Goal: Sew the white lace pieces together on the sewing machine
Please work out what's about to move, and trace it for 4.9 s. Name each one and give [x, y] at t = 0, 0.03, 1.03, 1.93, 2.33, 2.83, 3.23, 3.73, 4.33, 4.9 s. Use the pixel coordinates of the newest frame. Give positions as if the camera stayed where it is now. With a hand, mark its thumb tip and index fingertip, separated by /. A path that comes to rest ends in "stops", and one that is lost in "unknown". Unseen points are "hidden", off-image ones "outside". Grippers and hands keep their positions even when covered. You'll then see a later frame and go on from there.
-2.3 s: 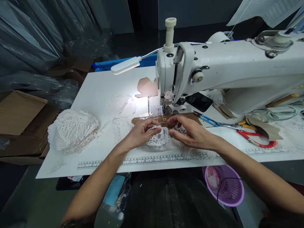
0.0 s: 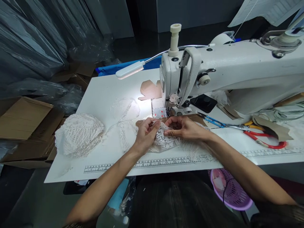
white lace piece: [163, 137] [163, 137] [167, 140] [169, 150] [163, 145] [161, 149] [163, 149] [163, 152] [163, 153] [156, 143]
left hand: [162, 121]/[160, 125] [162, 121]/[160, 125] [170, 133]/[166, 127] [170, 145]/[170, 148] [152, 136]/[153, 142] [161, 137]/[158, 140] [163, 140]/[156, 132] [155, 144]/[158, 151] [156, 146]/[160, 150] [148, 133]/[153, 132]
right hand: [164, 136]/[165, 133] [165, 136]/[165, 133] [168, 124]/[169, 127] [174, 122]/[176, 130] [182, 135]/[182, 140] [161, 142]/[166, 145] [163, 138]/[164, 144] [165, 141]/[164, 146] [165, 144]/[166, 148] [161, 163]/[168, 168]

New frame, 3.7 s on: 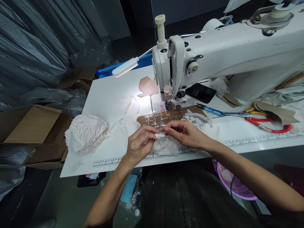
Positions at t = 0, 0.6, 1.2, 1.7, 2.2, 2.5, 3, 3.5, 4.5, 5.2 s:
white lace piece: [164, 144] [163, 144] [157, 135] [148, 124] [148, 134] [153, 123] [154, 125] [154, 128] [151, 132] [157, 132]
beige-pink fabric pieces: [148, 86] [148, 86] [148, 86] [148, 86] [148, 86] [148, 86] [148, 86] [147, 86] [142, 91] [145, 90]
left hand: [154, 136]/[157, 142] [156, 137]/[160, 141] [147, 126]/[152, 125] [154, 120]/[152, 120] [150, 128]/[150, 127] [169, 146]/[167, 139] [165, 107]/[165, 104] [145, 94]/[147, 97] [161, 106]/[161, 107] unknown
right hand: [163, 132]/[163, 137] [163, 135]/[164, 139] [161, 152]/[167, 157] [176, 137]/[170, 128] [156, 133]/[156, 135] [175, 123]/[159, 112] [186, 119]/[176, 120] [172, 125]/[162, 121] [159, 128]/[155, 121] [169, 120]/[164, 114]

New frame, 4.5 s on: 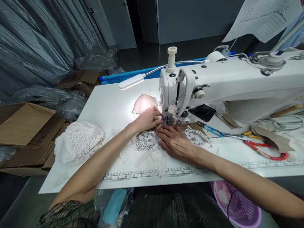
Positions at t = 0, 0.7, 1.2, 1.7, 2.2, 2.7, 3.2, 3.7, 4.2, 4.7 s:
white lace piece: [150, 146] [156, 146] [157, 147] [158, 147] [157, 145] [156, 134] [156, 134] [156, 130] stops
beige-pink fabric pieces: [145, 104] [148, 103] [150, 103] [150, 101] [151, 99] [151, 101] [155, 97] [156, 100] stops
right hand: [159, 144]/[155, 135] [169, 136]/[165, 129] [170, 135]/[165, 127] [177, 128]/[172, 128] [181, 126]/[175, 127] [185, 137]/[180, 131] [177, 140]/[168, 136] [174, 132]/[167, 127] [176, 133]/[167, 128] [179, 133]/[170, 127]

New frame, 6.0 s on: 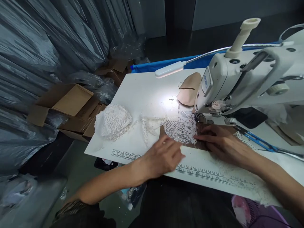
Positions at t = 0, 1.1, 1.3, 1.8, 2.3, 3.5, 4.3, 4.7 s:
white lace piece: hidden [157, 148] [165, 159] [195, 160] [200, 160] [149, 148] [151, 154] [151, 154]
left hand: [179, 154]/[178, 152] [154, 161]/[160, 158] [167, 169]/[174, 154] [178, 149]/[176, 137] [187, 156]/[183, 138] [152, 131]/[151, 125] [191, 135]/[196, 132] [189, 135]/[195, 133]
right hand: [208, 142]/[194, 139] [156, 180]/[153, 155] [165, 171]/[161, 151] [201, 166]/[201, 167] unknown

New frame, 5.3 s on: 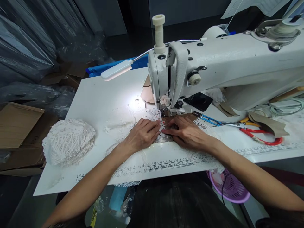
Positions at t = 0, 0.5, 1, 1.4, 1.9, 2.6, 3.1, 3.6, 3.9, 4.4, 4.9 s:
left hand: [158, 132]/[162, 129] [159, 129]/[161, 125] [158, 124]/[159, 120] [157, 123]/[160, 118] [158, 122]/[161, 117] stops
right hand: [172, 135]/[162, 133] [171, 136]/[161, 132] [171, 131]/[161, 127] [170, 130]/[162, 126] [171, 129]/[163, 126] [171, 128]/[163, 125] [173, 127]/[164, 124] [171, 129]/[161, 125] stops

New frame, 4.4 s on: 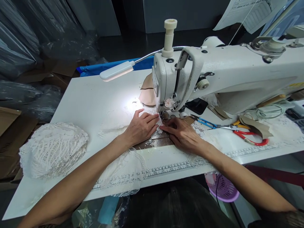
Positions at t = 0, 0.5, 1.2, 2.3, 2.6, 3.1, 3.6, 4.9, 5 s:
white lace piece: [153, 120] [153, 120] [153, 120] [152, 117] [151, 116] [153, 115] [153, 116] [151, 114] [151, 114]
left hand: [158, 126]/[161, 121] [158, 126]/[162, 122] [159, 127]/[161, 122] [159, 123]/[161, 118] [159, 120]/[159, 116] [158, 125]/[160, 125] [158, 130]/[161, 128] [159, 130]/[160, 127] [159, 130]/[161, 125]
right hand: [170, 134]/[160, 128] [170, 134]/[161, 128] [170, 134]/[161, 129] [169, 131]/[161, 125] [170, 128]/[163, 121] [177, 124]/[174, 125] [171, 129]/[161, 124] [169, 130]/[161, 125] [169, 129]/[161, 125]

